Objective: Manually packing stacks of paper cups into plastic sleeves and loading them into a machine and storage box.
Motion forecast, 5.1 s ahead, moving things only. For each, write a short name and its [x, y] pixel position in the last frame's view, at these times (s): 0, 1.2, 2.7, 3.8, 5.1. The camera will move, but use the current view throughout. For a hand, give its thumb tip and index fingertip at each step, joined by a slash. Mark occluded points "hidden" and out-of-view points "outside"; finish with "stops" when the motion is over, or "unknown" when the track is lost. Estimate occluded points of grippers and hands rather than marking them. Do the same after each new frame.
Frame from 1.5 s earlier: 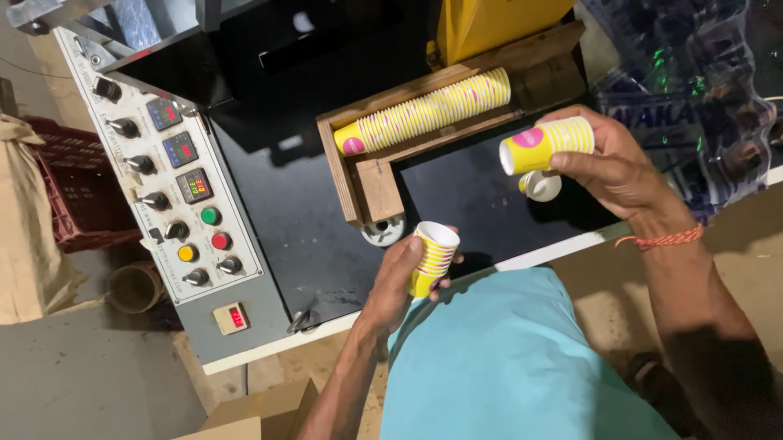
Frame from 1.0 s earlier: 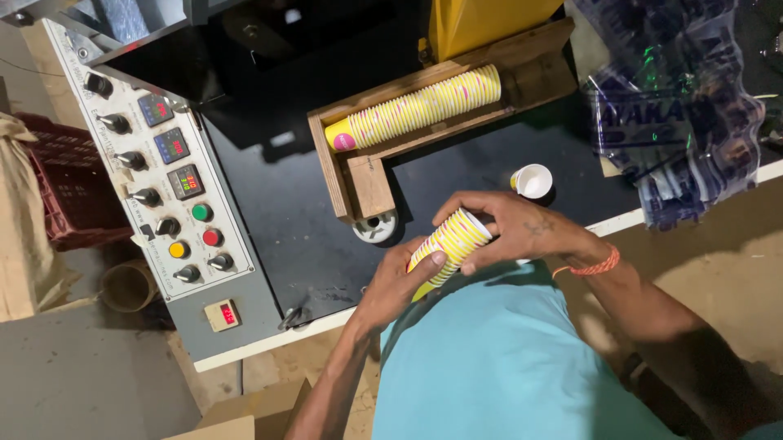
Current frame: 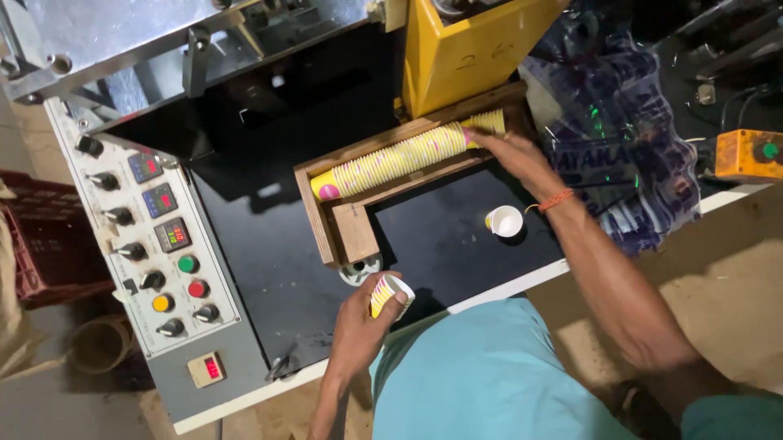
small stack of yellow paper cups: [390, 297] [414, 283] [411, 298] [414, 311] [440, 289]
left hand: [404, 295]/[397, 281] [433, 302]/[404, 264] [427, 302]/[412, 280] [438, 324]/[421, 289] [452, 297]/[449, 274]
right hand: [479, 135]/[484, 137] [442, 299]/[416, 253] [444, 314]/[424, 269] [443, 327]/[428, 290] [510, 385]/[514, 373]

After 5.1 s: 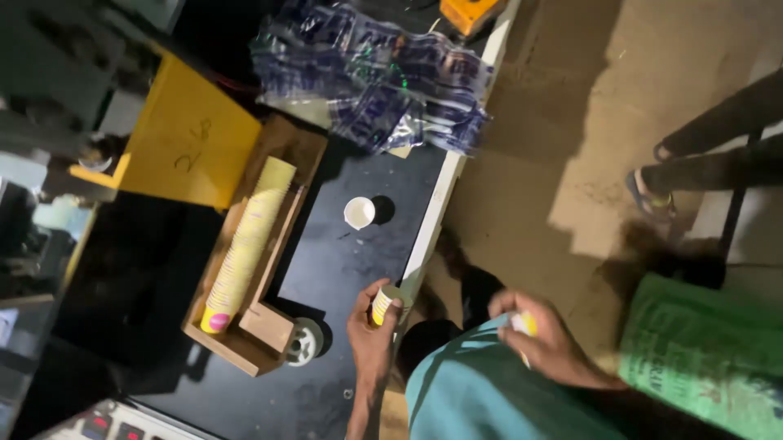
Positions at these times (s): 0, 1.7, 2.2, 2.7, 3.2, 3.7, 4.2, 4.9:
long stack of yellow paper cups: [250, 244] [250, 244] [250, 244] [250, 244] [250, 244] [239, 218] [227, 220] [223, 213]
small stack of yellow paper cups: [385, 304] hidden [401, 262] [292, 116] hidden hidden hidden hidden
right hand: [495, 335]/[493, 323] [643, 255]/[667, 225] [405, 279]/[383, 255] [293, 120]/[295, 98] [300, 138]/[276, 105] [295, 207]/[262, 165] [275, 236]/[238, 207] [277, 242]/[240, 212]

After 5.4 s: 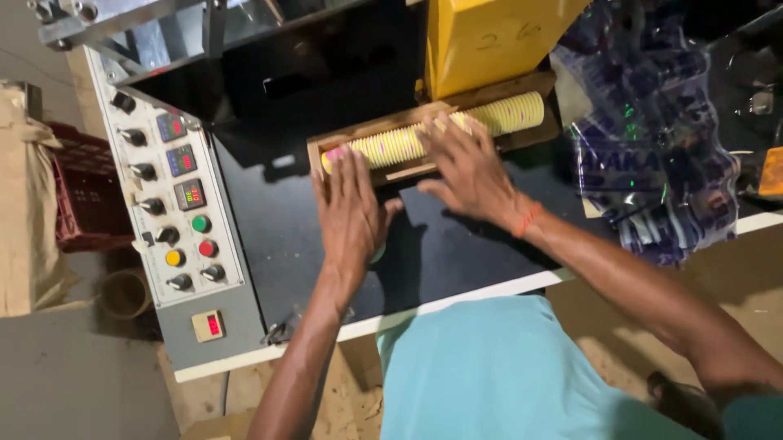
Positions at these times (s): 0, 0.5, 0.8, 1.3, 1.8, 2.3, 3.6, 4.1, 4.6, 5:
long stack of yellow paper cups: [431, 136] [443, 136] [443, 136] [443, 138] [440, 129] [423, 142] [482, 159] stops
short stack of yellow paper cups: hidden hidden hidden hidden [542, 98] [588, 133] [523, 237] stops
clear plastic sleeve with blue print: hidden hidden hidden hidden hidden hidden [629, 216] [628, 188] [597, 201] [694, 222]
left hand: [400, 199]/[351, 145] [415, 219]/[375, 170] [438, 218]/[405, 169] [478, 160]/[472, 122] [499, 139]/[498, 93] [508, 170]/[495, 127] [639, 199]/[669, 150] [584, 244]/[592, 217] [556, 214]/[566, 198] [665, 184]/[659, 179]
right hand: [418, 185]/[420, 127] [562, 137]/[573, 104] [548, 146]/[556, 114] [522, 136]/[531, 90] [515, 133]/[511, 95] [554, 158]/[572, 122] [739, 187]/[739, 181] [637, 249]/[651, 219] [620, 225]/[622, 225] outside/[776, 118]

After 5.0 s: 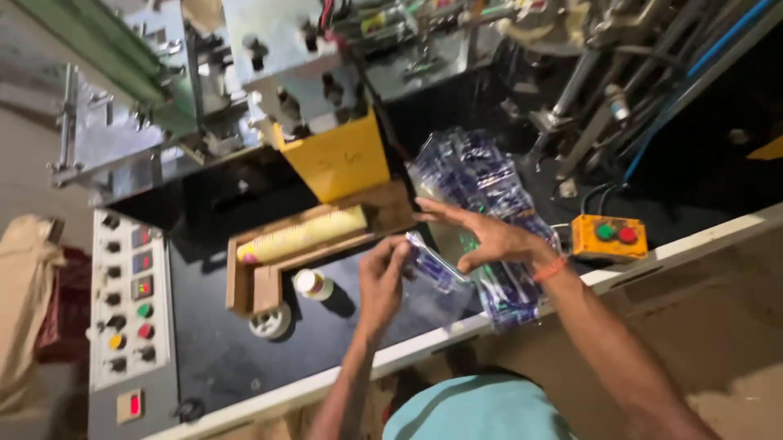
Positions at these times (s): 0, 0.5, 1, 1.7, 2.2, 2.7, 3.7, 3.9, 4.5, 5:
clear plastic sleeve with blue print: [438, 269] [418, 288] [411, 287] [393, 301] [371, 351] [433, 290] outside outside outside outside
left hand: [406, 245]/[412, 243] [394, 253]/[397, 250] [371, 293]/[355, 275] [353, 315]/[352, 317] [369, 323]/[366, 323] [412, 368]/[416, 332] outside outside outside outside
right hand: [453, 256]/[425, 197] [414, 277]/[387, 256] [438, 257]/[433, 252] [486, 212]/[484, 210] [416, 320]/[392, 255] [466, 226]/[469, 227] outside outside outside outside

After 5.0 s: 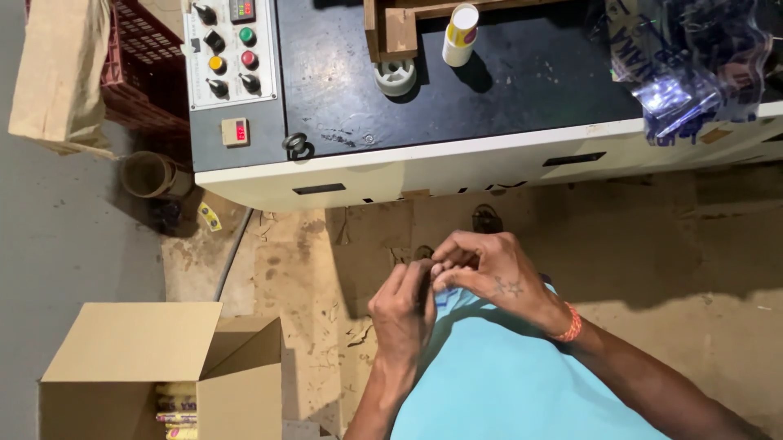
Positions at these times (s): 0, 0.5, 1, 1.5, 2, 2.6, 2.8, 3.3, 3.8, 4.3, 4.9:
long stack of yellow paper cups: outside outside outside outside outside [441, 263] [448, 281] [440, 303] [441, 306] [436, 300] [423, 278]
clear plastic sleeve with blue print: [445, 291] [436, 255] [389, 140] [363, 113] outside [360, 153] [379, 194] [383, 196] [400, 181] [411, 165] [382, 222]
left hand: [435, 270]/[431, 264] [413, 237]/[416, 236] [366, 109]/[357, 114] [340, 7]/outside outside [363, 193]/[404, 161] [372, 207]/[368, 152] [377, 207]/[372, 202] [380, 199]/[374, 203] [377, 203]/[369, 204] [403, 296]/[397, 293]
right hand: [438, 278]/[440, 260] [442, 244]/[446, 239] [459, 85]/[464, 64] [478, 8]/outside [495, 72]/[493, 7] [402, 206]/[390, 139] [415, 229]/[407, 175] [407, 256]/[390, 204] [398, 254]/[390, 197] [412, 214]/[397, 203] [463, 272]/[449, 269]

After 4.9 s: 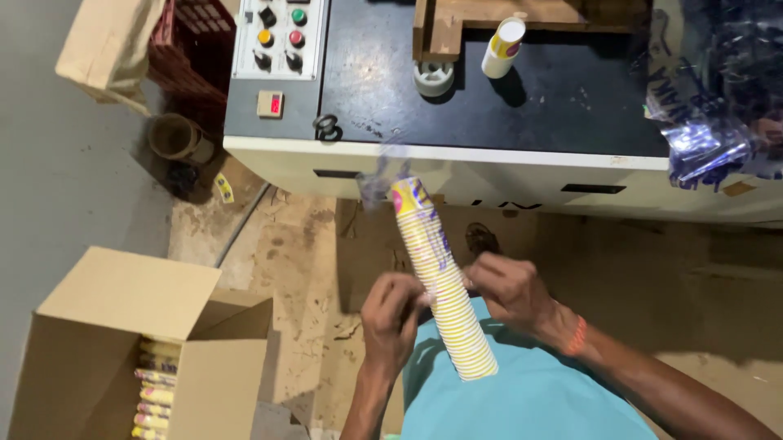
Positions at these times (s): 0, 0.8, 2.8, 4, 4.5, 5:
long stack of yellow paper cups: [443, 281] [397, 307] hidden [447, 314] hidden hidden
clear plastic sleeve with blue print: [414, 220] [401, 295] hidden [449, 300] hidden hidden
left hand: [421, 294]/[417, 290] [380, 272]/[377, 281] unknown
right hand: [483, 282]/[470, 276] [401, 271]/[411, 263] [287, 206]/[290, 216] [463, 313]/[452, 316] unknown

